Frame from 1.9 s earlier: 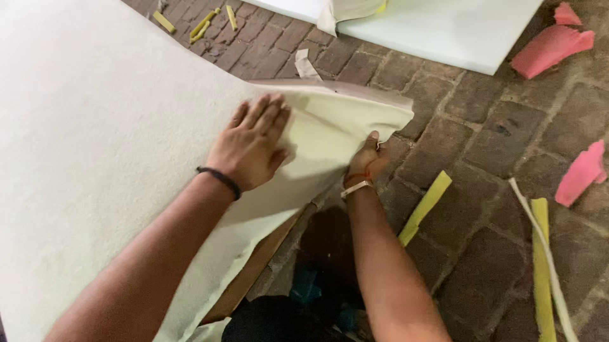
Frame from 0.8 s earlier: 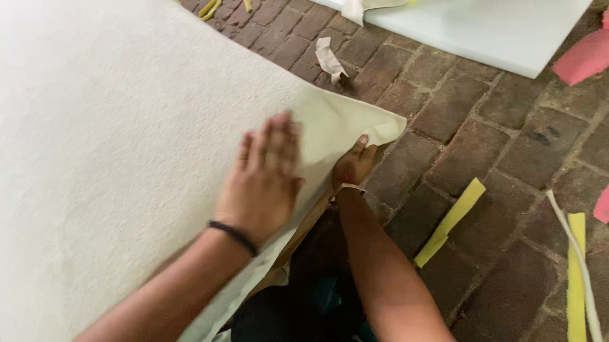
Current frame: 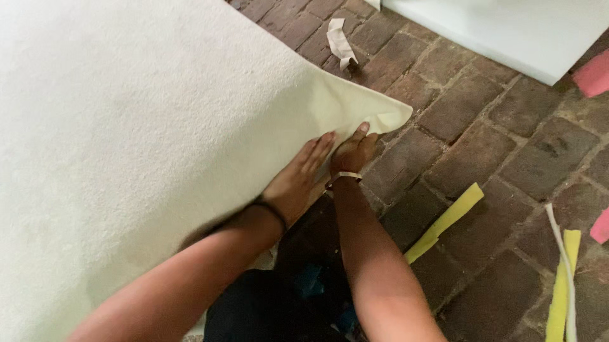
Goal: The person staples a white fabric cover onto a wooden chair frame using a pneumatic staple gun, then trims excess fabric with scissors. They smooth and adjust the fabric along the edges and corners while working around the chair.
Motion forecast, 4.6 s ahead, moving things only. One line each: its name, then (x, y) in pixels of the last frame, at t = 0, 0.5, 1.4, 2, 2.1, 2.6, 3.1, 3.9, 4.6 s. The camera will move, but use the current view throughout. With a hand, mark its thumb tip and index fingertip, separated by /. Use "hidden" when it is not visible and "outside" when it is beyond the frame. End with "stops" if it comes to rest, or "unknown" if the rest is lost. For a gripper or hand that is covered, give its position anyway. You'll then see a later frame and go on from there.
blue pneumatic staple gun: (312, 283) (332, 297) (351, 218) (351, 196) (353, 196) (338, 208) (308, 232) (337, 208) (297, 250)
white fabric cover: (143, 133) (161, 144) (163, 122) (161, 122) (161, 124) (146, 142) (145, 155) (159, 148) (170, 186)
blue air hose: hidden hidden (353, 321) (330, 315) (335, 320) (326, 336) outside (328, 334) outside
left hand: (308, 191)/(327, 152) (309, 190)/(345, 168) (320, 169)/(343, 141) (320, 163)/(340, 134) (319, 166)/(338, 135) (277, 181)/(295, 141) (269, 187)/(295, 150) (268, 200)/(285, 162) (231, 286)/(235, 257)
right hand: (368, 125)/(359, 126) (302, 257)/(305, 232) (338, 223)/(347, 219) (341, 194)/(341, 193) (342, 193)/(342, 191) (333, 200)/(331, 198) (318, 223)/(302, 223) (330, 205)/(331, 205) (286, 258)/(289, 251)

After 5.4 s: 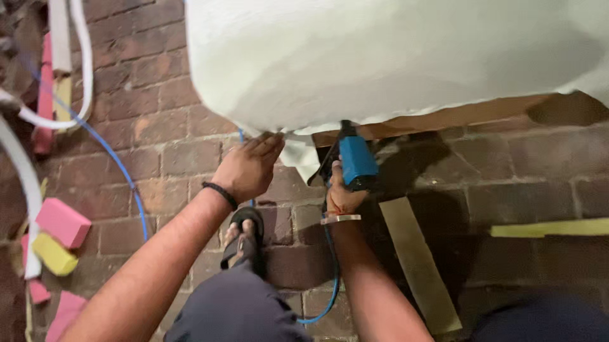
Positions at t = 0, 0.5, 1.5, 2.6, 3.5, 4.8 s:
blue pneumatic staple gun: (354, 161) (294, 171) hidden hidden hidden outside
white fabric cover: (371, 52) outside stops
blue air hose: (331, 299) (142, 226) (185, 142) outside outside outside
left hand: (269, 165)/(282, 143) (261, 156)/(260, 151) (220, 266)/(218, 198) unknown
right hand: (337, 163)/(349, 160) (288, 178)/(300, 169) (302, 36)/(310, 34) unknown

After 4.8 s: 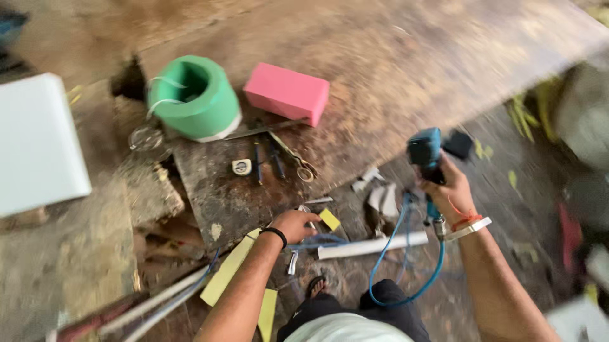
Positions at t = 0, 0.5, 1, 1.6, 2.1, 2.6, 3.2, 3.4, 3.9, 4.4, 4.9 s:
blue pneumatic staple gun: (428, 163) (342, 116) (352, 131) hidden hidden hidden hidden hidden hidden hidden hidden
blue air hose: (400, 302) (371, 246) outside stops
left hand: (315, 233)/(318, 218) (323, 243)/(315, 245) outside outside outside outside outside outside outside outside outside
right hand: (420, 181)/(426, 156) (342, 131)/(327, 119) (336, 273)/(322, 272) outside outside outside outside outside outside outside outside

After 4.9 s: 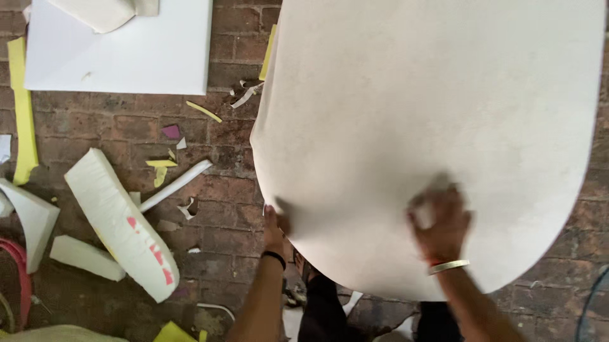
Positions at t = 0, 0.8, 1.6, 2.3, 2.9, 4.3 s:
white fabric cover: (428, 123) (421, 109) (464, 108) outside outside outside
wooden chair frame: (428, 123) (420, 109) (462, 108) outside outside outside
left hand: (267, 202)/(270, 206) (267, 211)/(268, 219) (309, 221)/(300, 207) (411, 187)/(432, 186) (439, 174)/(457, 180) (568, 59)/(583, 72)
right hand: (415, 209)/(437, 186) (505, 198)/(537, 168) (597, 172)/outside outside outside outside

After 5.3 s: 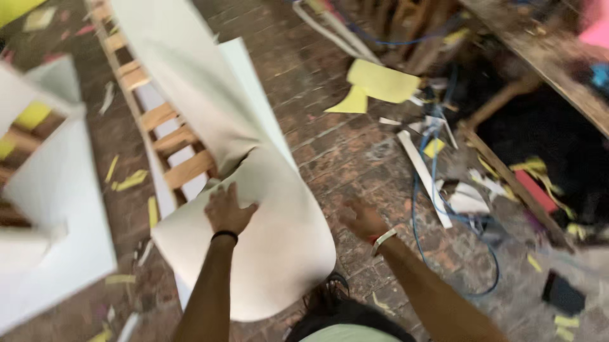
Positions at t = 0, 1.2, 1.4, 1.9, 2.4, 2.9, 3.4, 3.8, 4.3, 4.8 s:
blue pneumatic staple gun: (601, 80) (601, 80) (607, 97) (561, 140) (564, 141) (506, 139) (391, 183) (293, 207) (222, 181) (203, 213)
large brass-handled scissors: hidden (553, 22) (553, 22) (557, 26) (524, 67) (415, 138) (304, 249) (216, 261) (139, 208) (75, 197)
white fabric cover: (233, 157) (242, 146) stops
wooden chair frame: (171, 133) (167, 118) stops
blue air hose: (447, 237) (447, 237) (555, 145) (531, 130) (520, 122) (501, 117) (442, 138) (321, 149) (197, 125) (181, 108)
left hand: (259, 200)/(233, 180) (480, 111)/(468, 110) (480, 88)/(471, 88) (538, 62)/(524, 56) (494, 107)/(490, 105) (404, 163)/(399, 167) (316, 269)/(310, 258) (245, 279)/(241, 266) (173, 235)/(179, 225) (110, 225)/(119, 220)
right hand: (338, 218)/(343, 200) (577, 114)/outside (577, 123)/(594, 112) (541, 157)/(549, 165) (545, 161)/(552, 164) (506, 160)/(505, 157) (400, 203)/(404, 196) (302, 228)/(308, 220) (224, 202)/(235, 198) (200, 228)/(212, 227)

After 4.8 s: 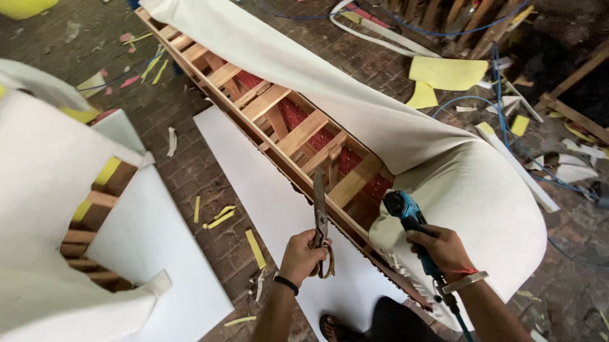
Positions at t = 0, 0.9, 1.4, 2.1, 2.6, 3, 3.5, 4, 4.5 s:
blue pneumatic staple gun: (409, 220) (342, 184) (326, 181) (313, 184) (311, 179) stops
large brass-handled scissors: (322, 223) (289, 133) (292, 119) (286, 127) (353, 176) (391, 223) (355, 248) (340, 230) (369, 225)
white fabric cover: (390, 133) (390, 133) (390, 133) (390, 133) (390, 133) (390, 133) (371, 137) (389, 119) (376, 122)
blue air hose: (471, 100) (329, 251) (324, 230) (287, 223) (328, 227) stops
left hand: (325, 252)/(328, 245) (279, 166)/(284, 165) (279, 145)/(282, 146) (277, 149)/(279, 155) (328, 198)/(334, 195) (358, 239)/(366, 241) (401, 179)/(415, 173) (431, 180)/(432, 180) (371, 195)/(393, 196)
right hand: (412, 237)/(411, 235) (328, 200)/(345, 189) (311, 195)/(328, 191) (297, 187)/(304, 187) (316, 200)/(329, 201) (348, 238)/(350, 242) (318, 252)/(310, 260) (308, 236)/(302, 249) (346, 230)/(338, 237)

